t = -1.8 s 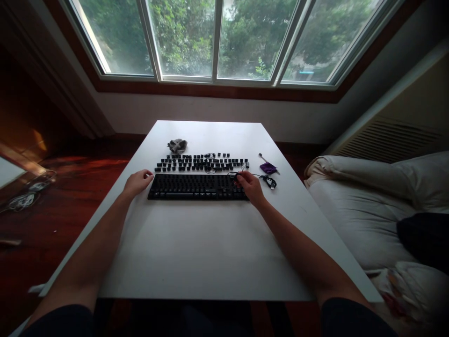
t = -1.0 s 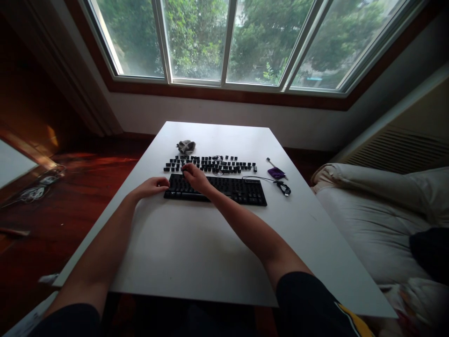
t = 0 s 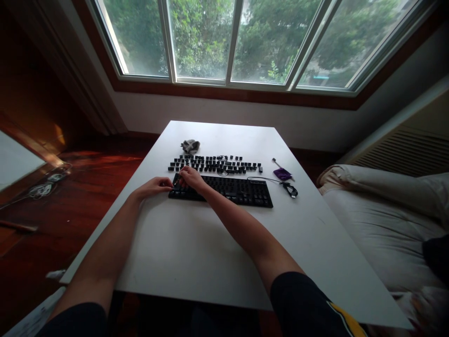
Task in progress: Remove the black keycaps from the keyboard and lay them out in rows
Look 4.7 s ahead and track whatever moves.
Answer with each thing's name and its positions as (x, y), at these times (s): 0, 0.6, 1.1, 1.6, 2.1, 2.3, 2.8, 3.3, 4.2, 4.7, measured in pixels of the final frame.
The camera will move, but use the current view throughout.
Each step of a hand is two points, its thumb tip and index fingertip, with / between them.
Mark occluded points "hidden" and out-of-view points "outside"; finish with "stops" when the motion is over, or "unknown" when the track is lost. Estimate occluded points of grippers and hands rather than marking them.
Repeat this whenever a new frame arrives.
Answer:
wire keycap puller: (180, 178) (179, 181) (177, 183) (176, 184) (178, 186) (179, 185) (181, 181) (205, 176) (254, 169) (254, 168)
left hand: (172, 189)/(172, 188) (173, 189)/(173, 188) (173, 189)/(171, 189) (172, 189)/(172, 188) (171, 189)/(172, 188) (172, 188)/(172, 188) (173, 183)/(173, 181) (197, 177)/(197, 174) (206, 200)/(211, 192) (205, 201)/(209, 194)
right hand: (180, 174)/(180, 174) (179, 175)/(180, 177) (169, 189)/(172, 189) (179, 181)/(176, 184) (184, 183)/(179, 185) (186, 181)/(181, 183) (185, 176)/(184, 180) (205, 180)/(205, 176) (255, 173)/(255, 169) (254, 174)/(254, 170)

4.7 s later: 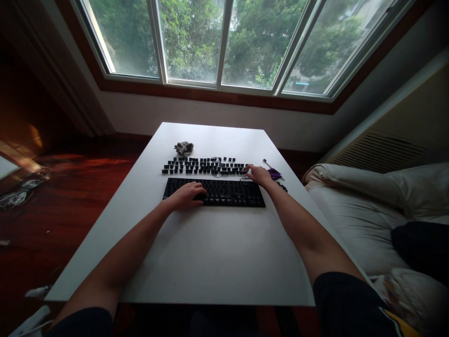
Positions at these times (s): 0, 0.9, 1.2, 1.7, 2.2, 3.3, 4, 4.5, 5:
wire keycap puller: (248, 169) (191, 176) (183, 180) (178, 181) (173, 183) (177, 186) (177, 187) (173, 188) (179, 184)
left hand: (203, 203)/(206, 195) (173, 193)/(172, 193) stops
right hand: (248, 175)/(247, 171) (192, 175)/(192, 176) (185, 182)/(184, 182) (180, 179)/(180, 180) (172, 184)/(175, 181) (177, 185)/(179, 184) (176, 182)/(178, 183) (171, 192)/(173, 187) (179, 184)/(179, 183)

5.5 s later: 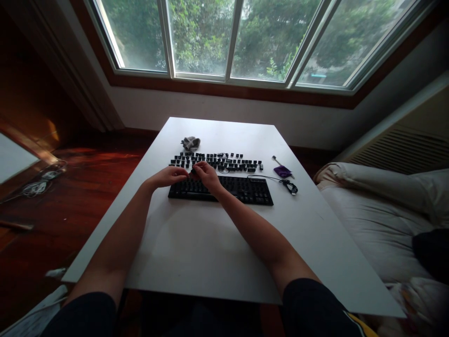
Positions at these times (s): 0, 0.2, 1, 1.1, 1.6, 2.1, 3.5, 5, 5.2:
wire keycap puller: (194, 169) (195, 170) (190, 175) (188, 175) (178, 178) (187, 180) (207, 173) (260, 170) (260, 170)
left hand: (187, 178)/(188, 179) (188, 176)/(186, 178) (180, 182)/(175, 185) (179, 184)/(175, 186) (177, 185)/(175, 186) (179, 186)/(175, 186) (195, 177)/(198, 173) (192, 181)/(193, 181) (191, 182)/(192, 181)
right hand: (194, 166)/(195, 168) (198, 165)/(196, 173) (190, 174)/(191, 175) (189, 175)/(189, 175) (179, 183)/(179, 182) (188, 180)/(189, 179) (208, 169)/(210, 170) (260, 171)/(260, 169) (260, 172)/(259, 169)

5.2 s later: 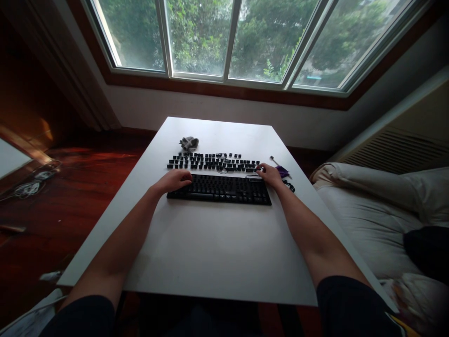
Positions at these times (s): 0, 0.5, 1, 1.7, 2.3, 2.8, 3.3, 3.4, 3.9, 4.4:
wire keycap puller: (259, 170) (258, 168) (257, 170) (257, 170) (257, 170) (256, 171) (255, 170) (255, 170) (252, 171) (239, 167)
left hand: (191, 182)/(192, 182) (188, 183)/(190, 182) (187, 183)/(189, 183) (177, 174)/(179, 174) (172, 173)/(174, 174) (173, 174)/(174, 174) (174, 174)/(174, 174) (174, 174)/(174, 174) (176, 176)/(178, 173) (175, 179)/(178, 177)
right hand: (258, 172)/(258, 169) (258, 170)/(258, 166) (258, 173)/(257, 170) (258, 172)/(257, 170) (257, 173)/(256, 170) (256, 173)/(256, 170) (255, 174)/(255, 169) (254, 173)/(254, 169) (254, 173)/(253, 170) (239, 169)/(239, 167)

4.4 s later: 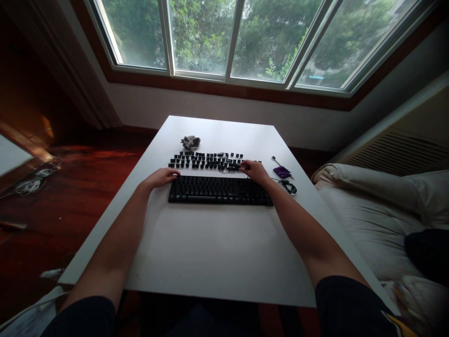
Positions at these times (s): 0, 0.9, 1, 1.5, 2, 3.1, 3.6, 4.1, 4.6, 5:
wire keycap puller: (241, 167) (176, 171) (176, 170) (177, 170) (176, 168) (203, 169) (211, 172) (190, 177) (181, 184) (184, 187)
left hand: (177, 178)/(180, 176) (166, 171)/(165, 172) (166, 172)/(166, 171) (167, 172)/(167, 171) (167, 173)/(168, 170) (173, 181)/(169, 181) (174, 178)/(174, 176) (177, 178)/(176, 178) (180, 188)/(178, 189) (179, 193)/(181, 191)
right hand: (241, 169)/(241, 167) (174, 175)/(175, 172) (175, 175)/(175, 172) (177, 175)/(176, 171) (177, 175)/(176, 170) (203, 172)/(204, 171) (213, 175)/(215, 177) (189, 179)/(189, 181) (181, 187)/(181, 188) (187, 189)/(185, 189)

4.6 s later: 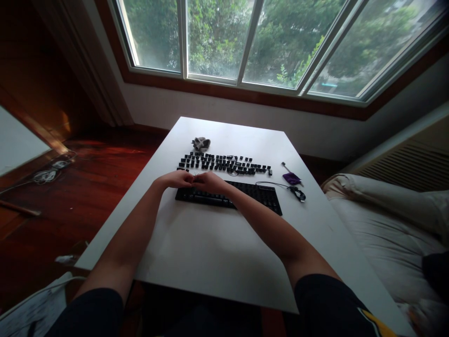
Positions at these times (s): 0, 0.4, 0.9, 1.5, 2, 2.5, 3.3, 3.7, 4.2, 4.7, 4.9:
wire keycap puller: (193, 183) (196, 186) (207, 180) (217, 174) (218, 174) (227, 172) (214, 177) (204, 182) (202, 188) (211, 179) (216, 175)
black keycap: hidden hidden (204, 184) (213, 178) (213, 177) (196, 168) (194, 169) (193, 171) hidden hidden hidden
left hand: (191, 187)/(189, 187) (190, 191)/(192, 190) (201, 187)/(201, 186) (208, 181)/(212, 176) (211, 183)/(215, 181) (196, 171)/(198, 169) (196, 171)/(195, 169) (191, 168)/(192, 169) (195, 172)/(196, 173) (202, 178)/(204, 178) (208, 182)/(211, 177)
right hand: (193, 186)/(193, 187) (198, 188)/(196, 188) (210, 175)/(209, 175) (220, 169)/(219, 171) (220, 171)/(219, 172) (225, 169)/(228, 170) (213, 178)/(214, 176) (204, 183)/(205, 184) (203, 191)/(201, 189) (212, 179)/(213, 178) (216, 176)/(217, 175)

